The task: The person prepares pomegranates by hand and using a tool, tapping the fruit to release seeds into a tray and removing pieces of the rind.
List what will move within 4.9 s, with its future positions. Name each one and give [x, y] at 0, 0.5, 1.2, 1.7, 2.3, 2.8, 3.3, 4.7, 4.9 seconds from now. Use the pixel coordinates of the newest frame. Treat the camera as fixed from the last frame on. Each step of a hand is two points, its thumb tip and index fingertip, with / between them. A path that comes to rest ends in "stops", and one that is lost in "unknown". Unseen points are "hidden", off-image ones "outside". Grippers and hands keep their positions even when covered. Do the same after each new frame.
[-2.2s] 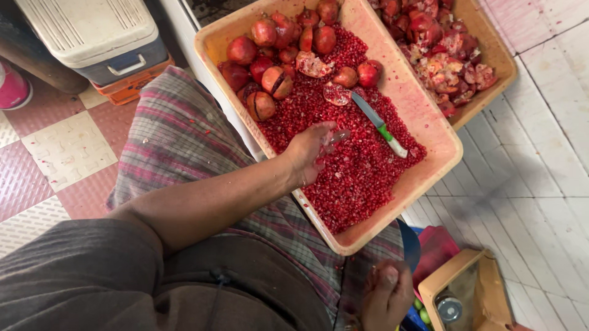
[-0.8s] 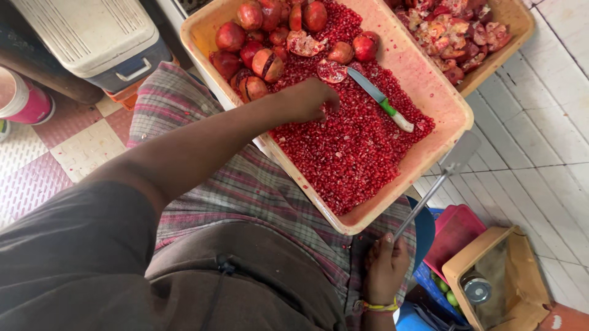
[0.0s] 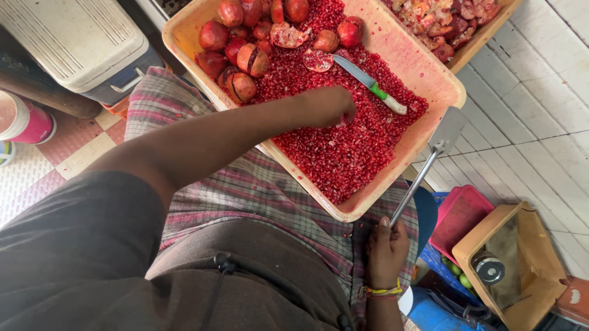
metal spatula: [425, 169] [428, 167] [429, 171] [432, 168] [421, 170] hidden hidden [424, 158] [404, 101]
jagged pomegranate half: [289, 35] [289, 35] [289, 35] [289, 35] [298, 32] [312, 84] [312, 100] hidden hidden
round pomegranate half: [318, 61] [318, 61] [318, 61] [318, 61] [318, 61] [318, 61] [318, 61] [331, 93] [334, 153]
left hand: [338, 116]/[344, 119] [325, 145]/[337, 145] [352, 127]/[358, 128] [374, 16]/[375, 11] [293, 48]/[289, 41] [287, 54]/[315, 61] [293, 80]/[305, 82] [318, 90]/[327, 78] [321, 151]/[332, 136]
right hand: [384, 219]/[381, 230] [385, 218]/[383, 229] [386, 219]/[383, 231] [388, 218]/[385, 227] [382, 222]/[382, 233] [398, 241]/[389, 244] [388, 240]/[381, 242] [369, 228]/[366, 232] [332, 177]/[339, 159]

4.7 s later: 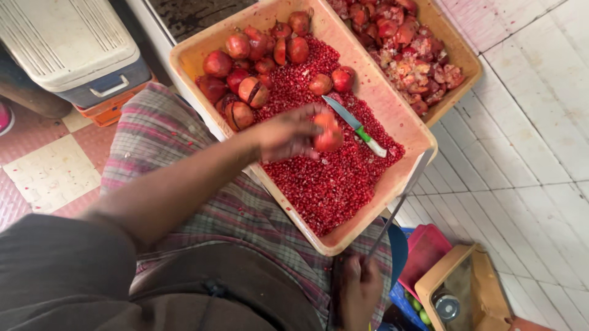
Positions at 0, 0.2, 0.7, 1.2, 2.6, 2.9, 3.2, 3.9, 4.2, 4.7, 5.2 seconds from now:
metal spatula: [403, 199] [394, 149] [370, 151] [372, 136] hidden hidden [476, 290] [467, 277] [463, 271] [404, 187] [357, 150]
round pomegranate half: [327, 131] [327, 186] [333, 194] [330, 183] [317, 133] [314, 136] [314, 135] [315, 126] [313, 131] [299, 133] [289, 154]
left hand: [320, 129]/[328, 119] [319, 184]/[329, 171] [332, 208]/[336, 192] [322, 191]/[328, 167] [299, 108]/[320, 117] [293, 106]/[314, 116] [296, 108]/[308, 121] [302, 112]/[317, 112] [300, 119]/[311, 129] [297, 133]/[299, 125] [296, 156]/[294, 148]
right hand: [352, 258]/[348, 262] [326, 208]/[332, 192] [328, 212]/[334, 208] [327, 193]/[338, 198] [358, 257]/[349, 252] [357, 259]/[349, 255] [374, 261]/[365, 262] [364, 256]/[357, 253] [377, 255]/[368, 255] [368, 242]/[358, 241] [351, 195]/[353, 196]

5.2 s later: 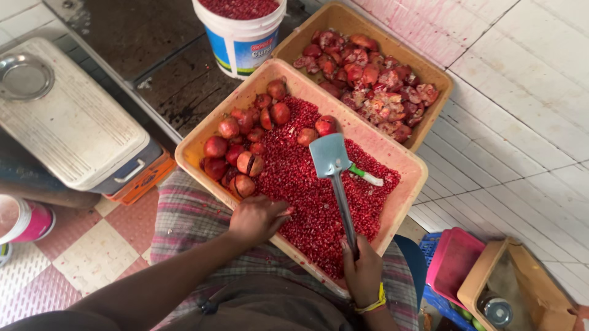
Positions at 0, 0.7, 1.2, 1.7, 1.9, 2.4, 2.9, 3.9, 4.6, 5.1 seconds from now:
metal spatula: [341, 198] [337, 189] [410, 195] [403, 197] [397, 192] [348, 180] [340, 173] [367, 210] [295, 195] [339, 183]
scored pomegranate, first half: [246, 162] [246, 162] [246, 162] [246, 162] [251, 163] [295, 206] [306, 225] [294, 174] [303, 238] [317, 223]
scored pomegranate, second half: [257, 166] [257, 166] [257, 166] [257, 166] [260, 166] [308, 211] [326, 242] [352, 217] stops
left hand: [288, 217]/[285, 209] [282, 213]/[282, 202] [296, 203]/[294, 188] [304, 113]/[303, 99] [243, 182]/[254, 159] [301, 236]/[302, 197] [304, 218]/[318, 214] [275, 174]/[287, 173] [301, 262]/[317, 213] [322, 249]/[325, 225]
right hand: [345, 241]/[348, 240] [343, 240]/[337, 238] [376, 239]/[371, 238] [370, 245]/[366, 245] [366, 243]/[363, 243] [327, 245]/[334, 224] [337, 249]/[329, 234] [362, 275]/[362, 274] [301, 262]/[310, 234] [315, 248]/[324, 226]

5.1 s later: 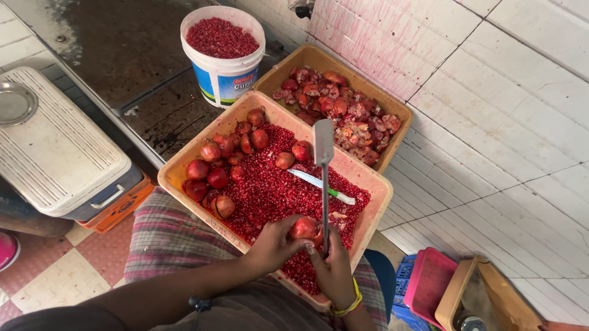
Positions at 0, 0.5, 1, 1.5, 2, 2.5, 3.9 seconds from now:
metal spatula: [325, 187] [317, 187] [325, 188] [325, 188] [316, 182] [444, 305] [434, 306]
scored pomegranate, first half: [306, 230] [304, 226] [307, 225] [307, 227] [301, 225] [270, 189] [273, 192]
left hand: [311, 245]/[313, 224] [307, 236]/[313, 211] [304, 233]/[311, 212] [306, 236]/[312, 212] [307, 238]/[307, 220] [263, 173]/[287, 171] [261, 179]/[278, 178]
right hand: [305, 245]/[312, 226] [315, 244]/[319, 215] [317, 243]/[321, 221] [317, 239]/[321, 215] [321, 233]/[328, 210] [380, 302]/[369, 293] [387, 307]/[367, 300]

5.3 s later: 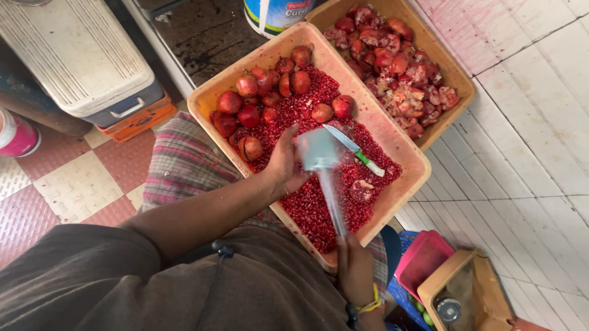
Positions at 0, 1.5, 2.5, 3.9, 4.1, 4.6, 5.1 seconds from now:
metal spatula: [328, 186] [410, 205] [422, 212] [398, 179] [363, 161] [345, 155] [379, 159]
scored pomegranate, second half: [362, 190] [362, 190] [362, 190] [363, 211] [341, 205] [330, 204] [337, 205]
left hand: [293, 126]/[320, 138] [292, 128]/[306, 136] [369, 115]/[372, 92] [355, 209]/[364, 198] [338, 209]/[350, 182] [328, 210]/[339, 194] [336, 210]/[341, 191]
right hand: [347, 246]/[348, 254] [370, 256]/[365, 264] [392, 260]/[382, 267] [352, 226]/[353, 220] [338, 219]/[338, 212] [330, 218]/[331, 208] [336, 212]/[342, 211]

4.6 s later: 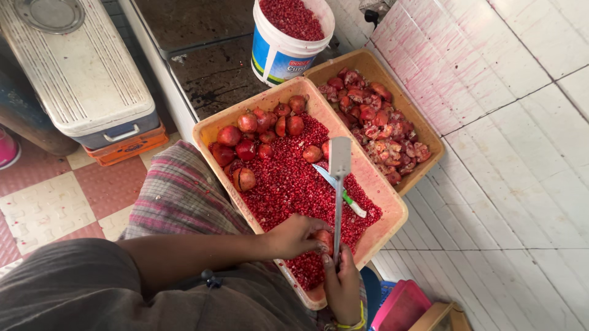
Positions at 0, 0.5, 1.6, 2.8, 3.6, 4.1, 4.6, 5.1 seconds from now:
metal spatula: [339, 198] [368, 205] [318, 235] hidden [386, 250] [400, 251] [358, 185] [363, 184]
scored pomegranate, second half: [323, 242] [330, 243] [304, 196] [298, 200] [378, 156] hidden hidden hidden
scored red pomegranate: [294, 125] [294, 125] [294, 125] [294, 125] [294, 125] [313, 117] [315, 223] [318, 236]
left hand: [320, 248]/[331, 234] [329, 247]/[334, 230] [301, 176]/[318, 184] [301, 185]/[303, 188] [369, 141]/[371, 120] [312, 119]/[314, 116] [323, 216]/[317, 212] [317, 212]/[308, 248]
right hand: [321, 256]/[323, 246] [328, 251]/[332, 250] [323, 284]/[320, 293] [345, 303]/[337, 304] [357, 299]/[347, 306] [369, 303]/[358, 311] [317, 240]/[336, 222] [345, 242]/[322, 233]

